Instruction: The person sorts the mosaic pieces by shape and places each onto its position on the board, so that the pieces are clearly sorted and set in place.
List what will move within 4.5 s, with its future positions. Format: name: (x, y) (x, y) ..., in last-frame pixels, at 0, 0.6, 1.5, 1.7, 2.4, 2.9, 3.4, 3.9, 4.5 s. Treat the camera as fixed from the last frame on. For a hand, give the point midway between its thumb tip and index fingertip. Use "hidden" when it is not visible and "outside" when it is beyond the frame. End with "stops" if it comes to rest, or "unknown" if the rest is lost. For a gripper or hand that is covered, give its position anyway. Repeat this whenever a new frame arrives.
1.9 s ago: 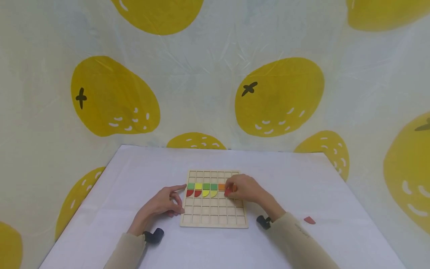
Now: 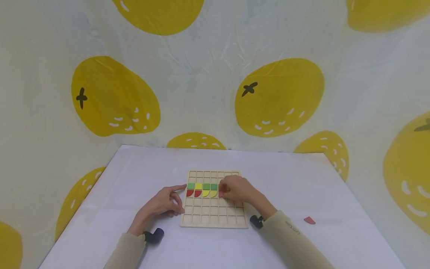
right hand: (224, 196) (224, 195) (224, 195) (224, 195) (235, 194) (254, 198) (280, 203) (301, 212) (312, 221)

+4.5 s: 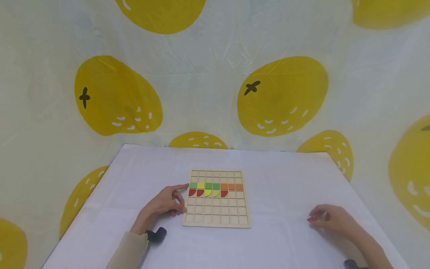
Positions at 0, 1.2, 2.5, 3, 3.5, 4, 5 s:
red quarter-circle mosaic piece: (312, 220) (308, 215) (267, 194) (249, 191) (240, 192) (236, 193) (231, 194)
right hand: (315, 222) (311, 220) (270, 198) (253, 194) (242, 195) (240, 196) (235, 196)

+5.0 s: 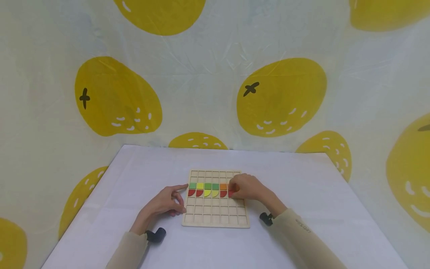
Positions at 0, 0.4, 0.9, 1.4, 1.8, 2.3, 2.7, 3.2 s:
right hand: (234, 196) (234, 196) (234, 195) (234, 195) (234, 195) (234, 195) (236, 195) (249, 193)

